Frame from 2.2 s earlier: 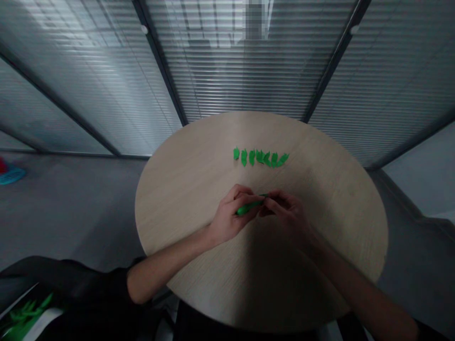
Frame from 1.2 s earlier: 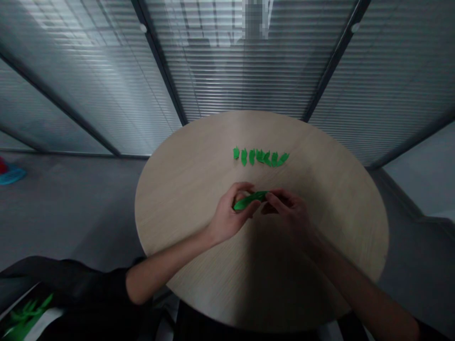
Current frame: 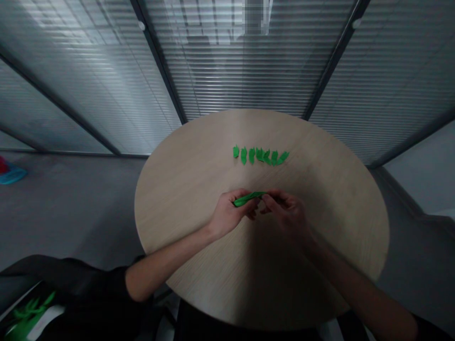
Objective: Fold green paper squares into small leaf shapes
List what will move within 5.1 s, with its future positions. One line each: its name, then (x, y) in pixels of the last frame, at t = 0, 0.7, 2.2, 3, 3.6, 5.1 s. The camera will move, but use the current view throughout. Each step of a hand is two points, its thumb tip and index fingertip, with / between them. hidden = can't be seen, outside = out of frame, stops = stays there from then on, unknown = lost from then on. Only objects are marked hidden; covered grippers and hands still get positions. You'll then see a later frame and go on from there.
green folded paper piece: (249, 198) (251, 198) (253, 198) (252, 197) (259, 196) (256, 211)
right hand: (261, 194)/(262, 198) (261, 195)/(262, 201) (262, 199)/(261, 205) (259, 199)/(257, 204) (258, 199)/(256, 204) (253, 205)/(252, 209)

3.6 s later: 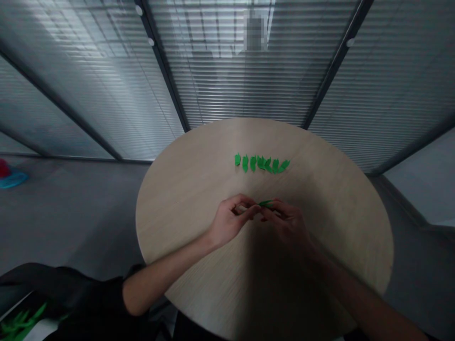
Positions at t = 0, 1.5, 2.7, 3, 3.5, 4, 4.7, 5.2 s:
green folded paper piece: (260, 205) (258, 220) (258, 214) (257, 213) (254, 207) (253, 204) (264, 199) (258, 205)
left hand: (260, 207)/(256, 210) (262, 207)/(256, 211) (261, 205)/(252, 210) (259, 203)/(249, 210) (255, 197)/(246, 207) (254, 197)/(248, 203) (260, 204)/(250, 212) (260, 209)/(252, 199)

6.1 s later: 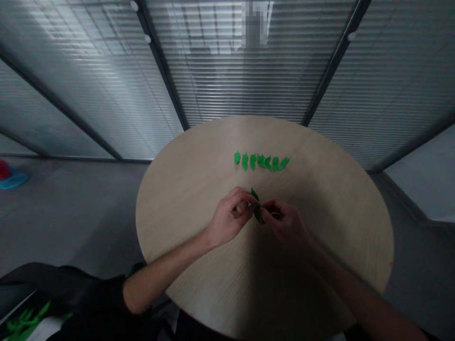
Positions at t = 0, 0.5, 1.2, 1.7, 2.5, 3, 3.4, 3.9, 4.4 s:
left hand: (254, 207)/(257, 205) (253, 217)/(259, 213) (254, 205)/(257, 202) (250, 213)/(261, 210) (245, 208)/(257, 208) (248, 211)/(256, 208) (249, 215)/(254, 210) (250, 222)/(256, 218) (252, 223)/(256, 219)

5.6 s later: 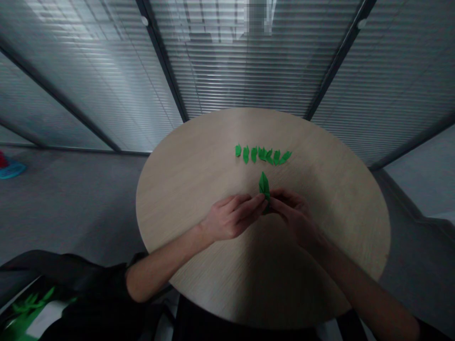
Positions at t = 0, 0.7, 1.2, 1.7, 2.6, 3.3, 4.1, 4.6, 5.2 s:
green folded paper piece: (264, 189) (266, 191) (261, 192) (262, 195) (260, 194) (264, 200) (257, 195) (260, 197) (263, 207)
left hand: (258, 212)/(265, 204) (255, 211)/(264, 205) (265, 200)/(257, 205) (265, 199)/(258, 205) (259, 203)/(263, 193) (252, 199)/(262, 192) (264, 197)/(254, 202) (262, 198)/(258, 202) (258, 203)/(264, 200)
right hand: (267, 200)/(266, 198) (268, 192)/(266, 198) (263, 195)/(262, 199) (263, 197)/(262, 202) (263, 200)/(259, 202) (267, 198)/(264, 199) (262, 196)/(258, 204) (259, 200)/(259, 205) (262, 200)/(265, 206)

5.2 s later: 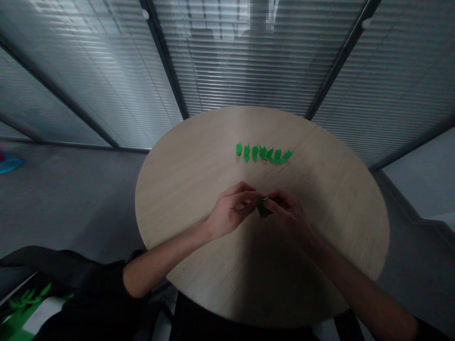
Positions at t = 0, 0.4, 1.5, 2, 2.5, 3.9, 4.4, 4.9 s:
green folded paper piece: (263, 207) (264, 205) (261, 201) (260, 201) (259, 203) (257, 202) (258, 202) (257, 197)
left hand: (258, 202)/(264, 199) (253, 208)/(268, 204) (261, 200)/(254, 199) (262, 202)/(256, 200) (262, 197)/(256, 201) (262, 195)/(255, 199) (263, 198)/(257, 200) (266, 202)/(259, 201)

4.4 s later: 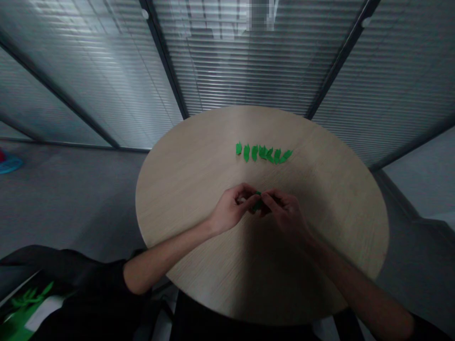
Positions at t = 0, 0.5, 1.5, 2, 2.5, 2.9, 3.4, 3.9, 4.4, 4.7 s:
green folded paper piece: (257, 202) (257, 196) (260, 198) (262, 192) (261, 190) (262, 190) (258, 192) (257, 194) (259, 198) (259, 200)
left hand: (263, 197)/(257, 199) (265, 201)/(258, 200) (263, 199)/(256, 206) (260, 197)/(256, 189) (259, 197)/(255, 190) (252, 191)/(259, 189) (258, 194)/(251, 194) (263, 196)/(254, 199) (264, 198)/(258, 195) (257, 189)/(260, 188)
right hand: (261, 194)/(258, 203) (264, 192)/(262, 201) (264, 193)/(266, 204) (262, 200)/(258, 194) (265, 192)/(257, 193) (267, 190)/(259, 197) (262, 193)/(256, 196) (264, 192)/(260, 184) (261, 198)/(260, 203) (260, 201)/(259, 206)

